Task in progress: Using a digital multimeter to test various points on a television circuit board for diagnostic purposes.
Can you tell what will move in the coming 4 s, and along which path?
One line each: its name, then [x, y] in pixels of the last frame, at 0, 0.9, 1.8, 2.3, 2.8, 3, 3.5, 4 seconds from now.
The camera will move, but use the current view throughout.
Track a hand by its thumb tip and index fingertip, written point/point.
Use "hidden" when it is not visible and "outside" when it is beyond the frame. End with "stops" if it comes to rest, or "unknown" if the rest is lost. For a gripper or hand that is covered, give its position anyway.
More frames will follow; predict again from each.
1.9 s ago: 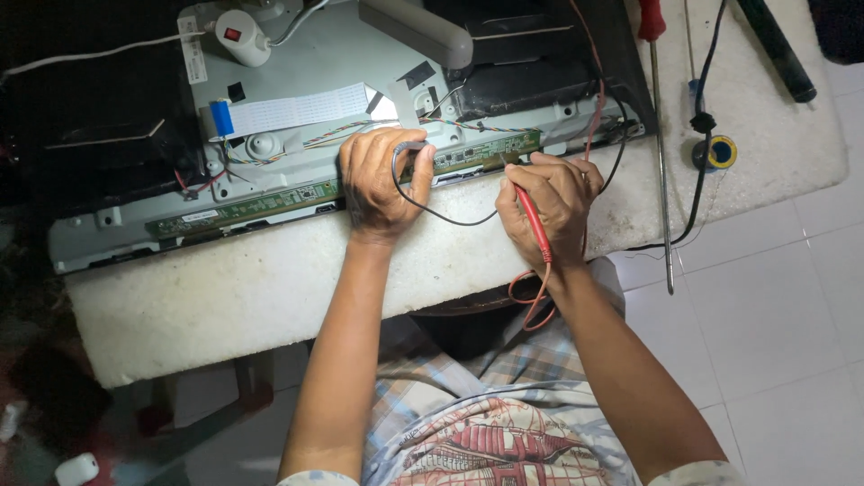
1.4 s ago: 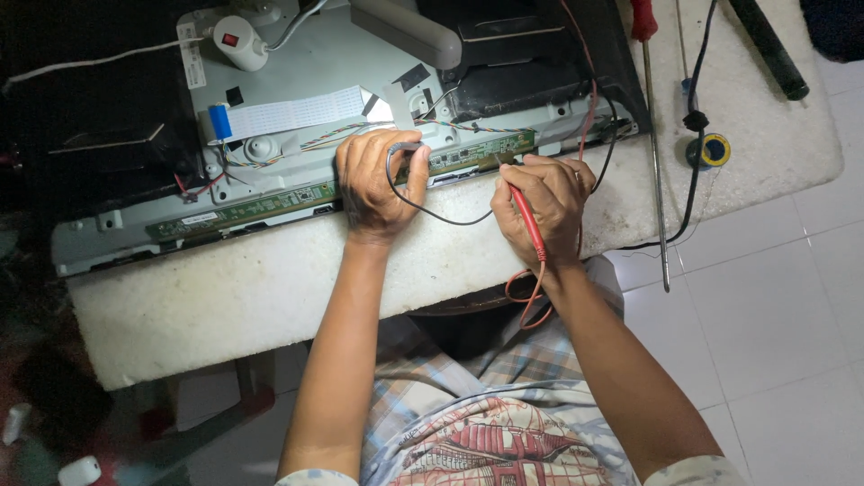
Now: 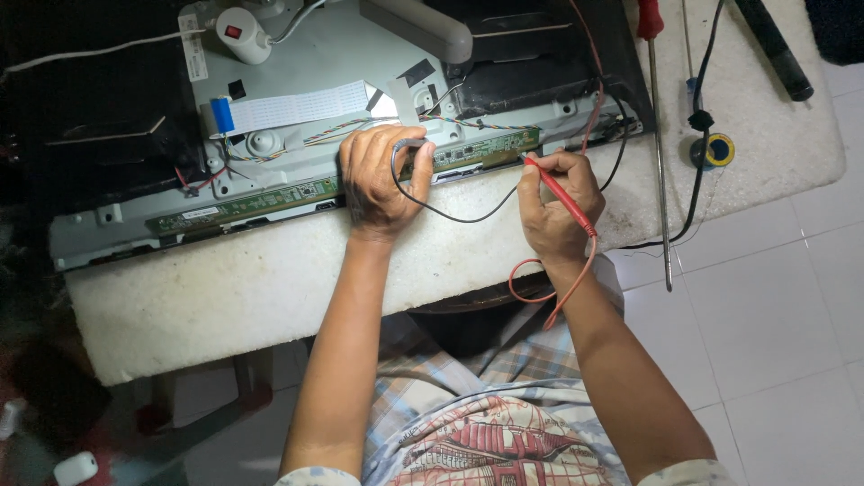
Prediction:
red multimeter probe: [563, 197] [572, 192] [574, 190] [574, 190] [573, 190] [571, 191] [571, 192] [541, 215]
left hand: [428, 144]/[423, 131] [429, 144]/[423, 133] [430, 145]/[423, 132] [429, 145]/[423, 132] [422, 144]/[414, 136] [416, 145]/[412, 138] [415, 145]/[397, 132] [416, 144]/[399, 136]
right hand: [529, 166]/[538, 166] [532, 159]/[541, 161] [530, 158]/[538, 159] [531, 157]/[540, 161] [531, 158]/[540, 160] [531, 158]/[540, 161] [531, 159]/[540, 162] [502, 184]/[518, 188]

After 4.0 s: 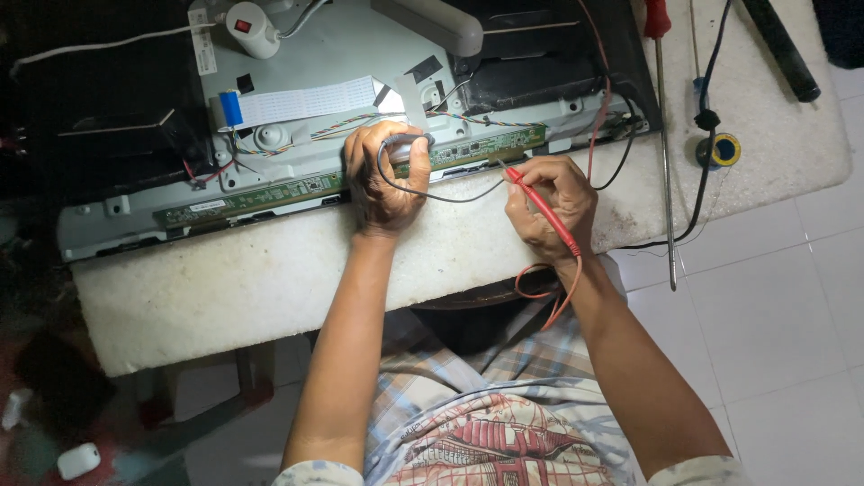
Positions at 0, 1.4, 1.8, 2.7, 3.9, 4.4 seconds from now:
red multimeter probe: [545, 212] [533, 208] stops
right hand: [508, 181]/[523, 185] [498, 181]/[508, 181] stops

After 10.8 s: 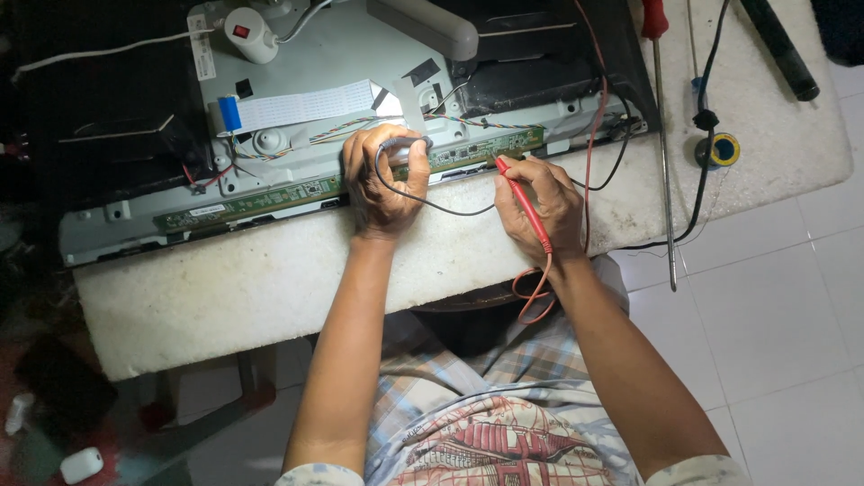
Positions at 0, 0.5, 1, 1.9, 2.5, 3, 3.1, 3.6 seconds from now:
red multimeter probe: [527, 205] [526, 205] [526, 205] [527, 205] [603, 199] [590, 199] [589, 198] [579, 200]
right hand: [495, 177]/[502, 174] [496, 178]/[504, 175] [496, 178]/[502, 175] [495, 177]/[503, 175] [591, 165]/[606, 164] [571, 162]/[588, 160] [570, 163]/[586, 158] [555, 167]/[560, 143]

